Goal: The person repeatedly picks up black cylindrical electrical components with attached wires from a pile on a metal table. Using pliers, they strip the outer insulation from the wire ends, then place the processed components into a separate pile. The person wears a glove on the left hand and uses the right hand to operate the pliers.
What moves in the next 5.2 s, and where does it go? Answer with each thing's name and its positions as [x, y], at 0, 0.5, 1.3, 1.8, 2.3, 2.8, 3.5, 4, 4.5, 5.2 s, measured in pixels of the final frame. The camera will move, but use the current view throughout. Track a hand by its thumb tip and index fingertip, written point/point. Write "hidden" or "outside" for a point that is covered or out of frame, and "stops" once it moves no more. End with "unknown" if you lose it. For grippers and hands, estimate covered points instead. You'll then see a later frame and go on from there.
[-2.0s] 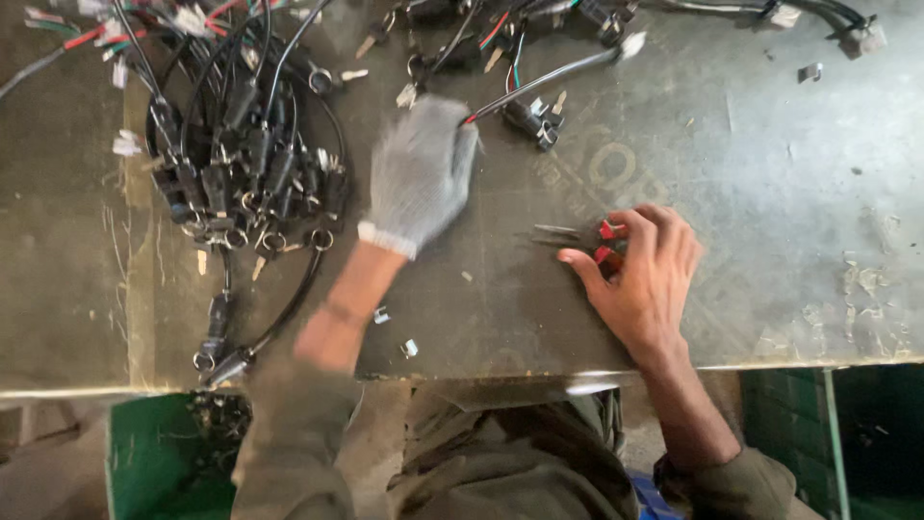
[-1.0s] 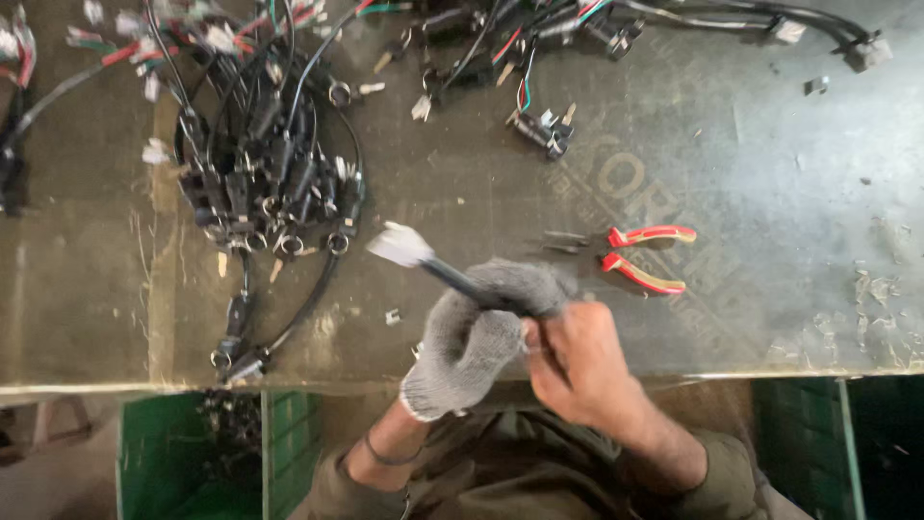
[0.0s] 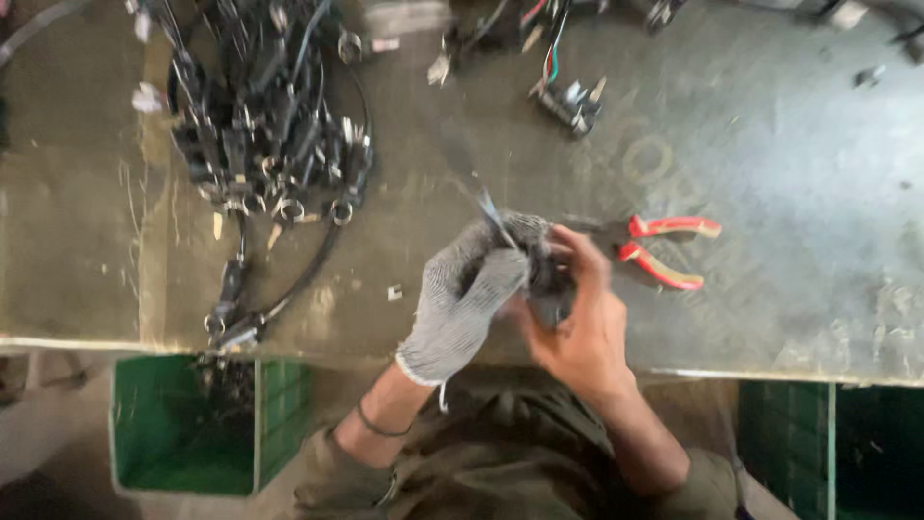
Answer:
red and yellow needle-nose pliers: [630, 240] [630, 240] [630, 240] [630, 240] [630, 240] [630, 240] [582, 294] [579, 303] [579, 311] [567, 316]
black key switch with cable: [527, 263] [530, 280] [541, 291] [541, 296] [541, 293] [503, 249] [551, 311] [539, 308] [536, 307] [542, 301]
left hand: [522, 266]/[527, 238] [518, 289]/[501, 242] [548, 309]/[545, 279] [540, 340]/[558, 290] [537, 309]/[548, 300] [496, 265]/[513, 237] [536, 299]/[550, 277] [543, 349]/[534, 253] [543, 332]/[525, 263] [519, 319]/[534, 255]
right hand: [518, 306]/[563, 243] [558, 310]/[550, 276] [554, 313]/[552, 277] [546, 310]/[525, 305] [546, 315]/[516, 328] [559, 308]/[626, 234] [555, 297]/[574, 274] [564, 313]/[570, 283] [570, 307]/[595, 302] [552, 329]/[564, 298]

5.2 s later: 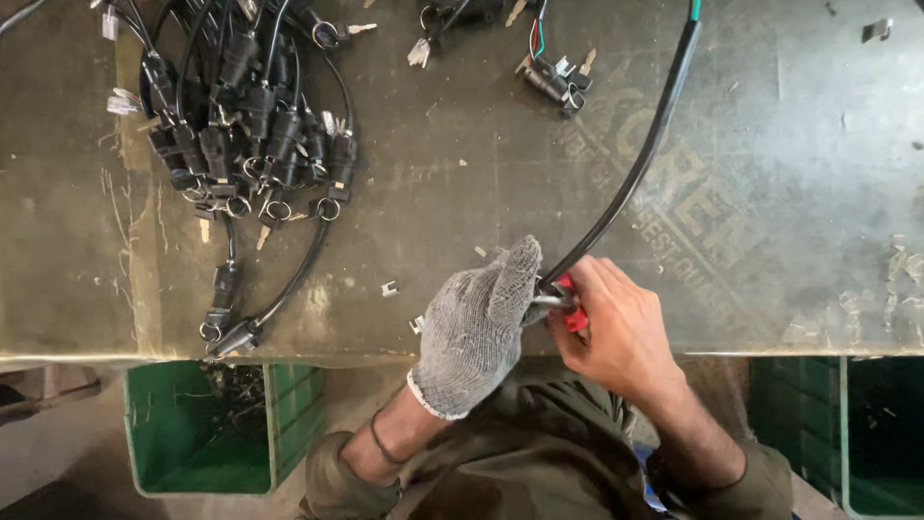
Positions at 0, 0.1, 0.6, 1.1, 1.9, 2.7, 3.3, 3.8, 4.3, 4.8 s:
red and yellow needle-nose pliers: [567, 302] [570, 298] [573, 291] [605, 192] stops
black key switch with cable: [540, 289] [534, 288] [542, 284] [183, 119] [94, 54] stops
black key switch with cable: hidden hidden hidden hidden [474, 272] [501, 346] [599, 292] [540, 273] [538, 246] [536, 270]
left hand: [519, 307]/[530, 242] [539, 312]/[524, 231] [550, 320]/[532, 246] [210, 138]/[184, 97] [458, 276]/[466, 257] [487, 299]/[508, 269] [573, 313]/[562, 313] [540, 281]/[545, 301] [519, 242]/[526, 226] [543, 289]/[531, 249]
right hand: [554, 314]/[565, 283] [562, 307]/[576, 285] [565, 305]/[569, 271] [574, 161]/[620, 101] [523, 260]/[517, 257] [519, 368]/[499, 355] [657, 265]/[571, 253] [858, 94]/[786, 116] [544, 265]/[547, 225] [546, 286]/[547, 249]

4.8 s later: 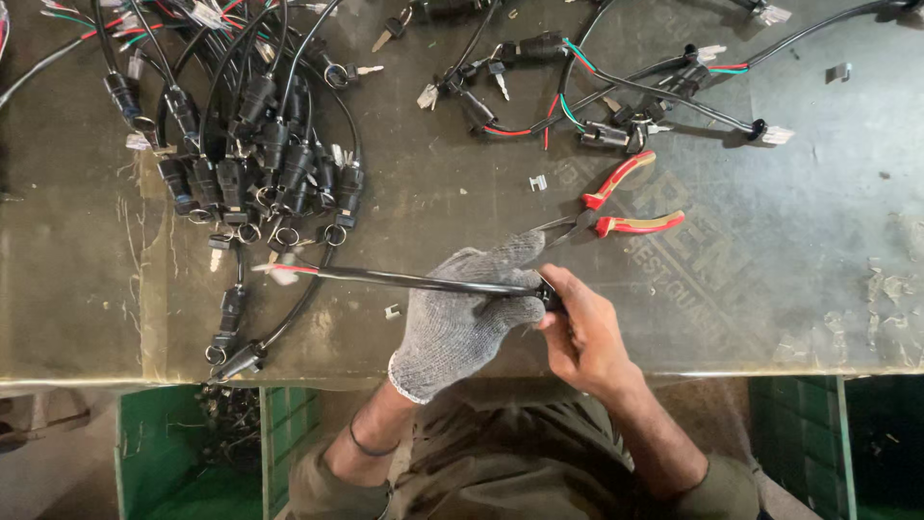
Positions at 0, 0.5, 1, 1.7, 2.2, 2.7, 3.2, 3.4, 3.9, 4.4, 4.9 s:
red and yellow needle-nose pliers: [598, 214] [598, 214] [598, 214] [597, 215] [605, 290] [575, 305] [567, 311] [571, 314] [563, 314] [550, 282] [596, 244]
black key switch with cable: [534, 293] [539, 287] [513, 342] [509, 273] [537, 313] [526, 323] [521, 312] [530, 308] [523, 308] [505, 284] [199, 141]
black key switch with cable: [606, 136] [606, 136] [606, 136] [606, 136] [606, 136] [606, 136] [606, 136] [606, 136] [606, 136] [606, 136] [615, 106]
left hand: [541, 311]/[529, 272] [545, 321]/[558, 293] [514, 368]/[525, 346] [493, 283]/[513, 263] [515, 316]/[542, 283] [520, 358]/[532, 270] [534, 335]/[507, 265] [534, 335]/[515, 271] [533, 338]/[508, 270] [519, 315]/[498, 247] [444, 243]/[403, 179]
right hand: [544, 309]/[544, 273] [553, 310]/[526, 300] [518, 356]/[516, 369] [579, 263]/[596, 192] [572, 298]/[580, 272] [550, 297]/[569, 285] [556, 319]/[569, 294] [564, 317]/[577, 297] [547, 319]/[565, 302] [525, 296]/[563, 274] [596, 100]/[621, 84]

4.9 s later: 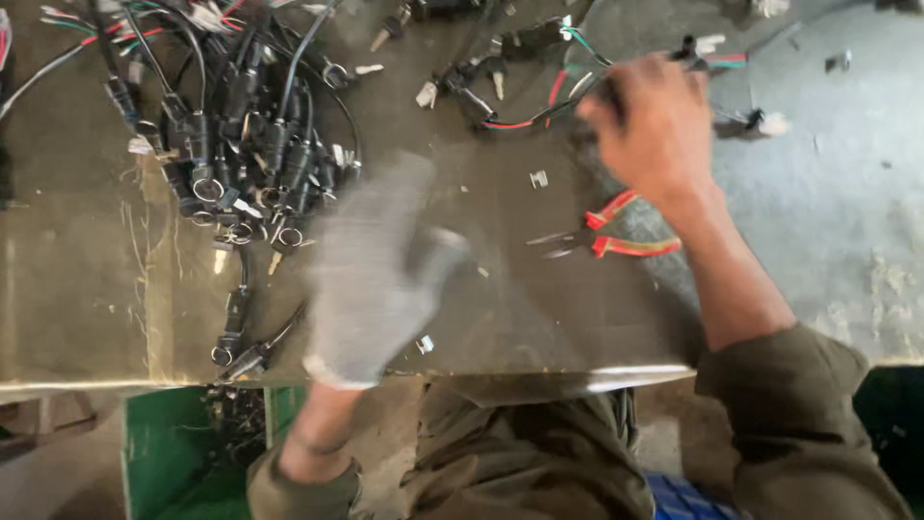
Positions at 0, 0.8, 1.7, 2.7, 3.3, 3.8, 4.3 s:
black key switch with cable: [614, 101] [583, 268] [524, 289] hidden hidden [450, 211] [420, 204]
black key switch with cable: [537, 39] [537, 39] [537, 39] [461, 80] [446, 81] stops
black key switch with cable: [675, 77] [675, 77] [675, 77] [675, 77] [690, 2] hidden hidden
left hand: [446, 241]/[404, 178] [571, 311]/[562, 288] [520, 315]/[518, 265] [525, 303]/[524, 257] [528, 301]/[528, 256] [485, 112]/[470, 77] outside
right hand: [595, 96]/[620, 80] [620, 262]/[594, 231] [736, 55]/[755, 39] [530, 148]/[524, 109] [851, 31]/[838, 25] [597, 20]/[582, 4] unknown

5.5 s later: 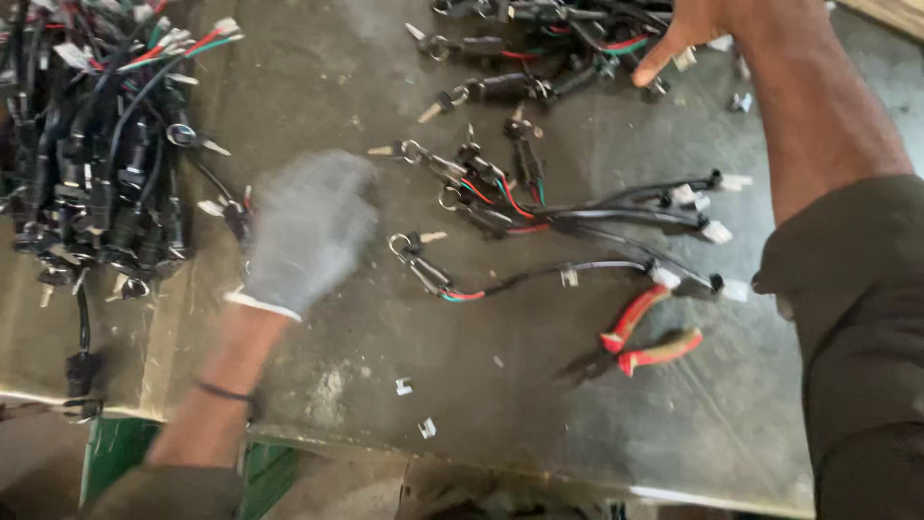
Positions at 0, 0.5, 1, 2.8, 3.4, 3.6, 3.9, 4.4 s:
bunch of black key switches with cables: hidden [584, 56] [618, 43] [594, 207] stops
black key switch with cable: hidden hidden hidden [519, 385] [491, 386] [576, 442] [628, 471] [555, 367]
left hand: [357, 208]/[356, 168] [496, 276]/[503, 207] [499, 256]/[509, 200] [536, 356]/[551, 349] [506, 394]/[529, 389] [608, 495]/[622, 489] [598, 486]/[607, 465] [544, 384]/[535, 353]

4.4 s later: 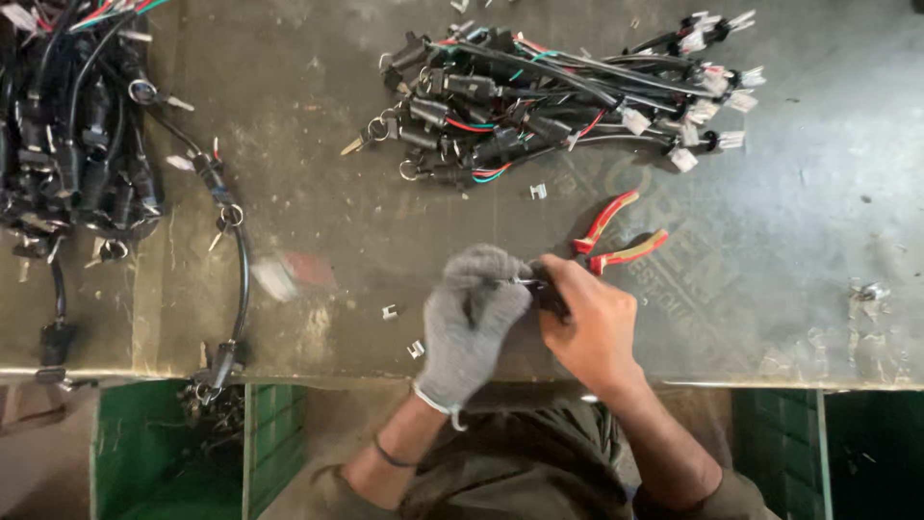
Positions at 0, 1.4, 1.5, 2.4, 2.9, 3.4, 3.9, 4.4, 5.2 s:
red and yellow needle-nose pliers: [589, 256] [589, 256] [589, 256] [599, 259] [574, 293] [568, 302] [560, 317] [573, 322] [581, 324]
black key switch with cable: [537, 286] [538, 315] [538, 326] [510, 288] [519, 319] [521, 316] [515, 319] [536, 330] [547, 314]
left hand: [526, 292]/[514, 265] [540, 354]/[554, 301] [539, 366]/[559, 318] [512, 304]/[513, 284] [545, 345]/[530, 273] [534, 350]/[520, 262] [537, 340]/[504, 271] [553, 349]/[533, 279] [523, 334]/[536, 279]
right hand: [540, 309]/[540, 270] [548, 335]/[526, 320] [553, 350]/[517, 324] [589, 287]/[607, 232] [566, 306]/[560, 272] [554, 313]/[564, 288] [550, 325]/[556, 294] [553, 324]/[566, 302] [569, 328]/[585, 317]

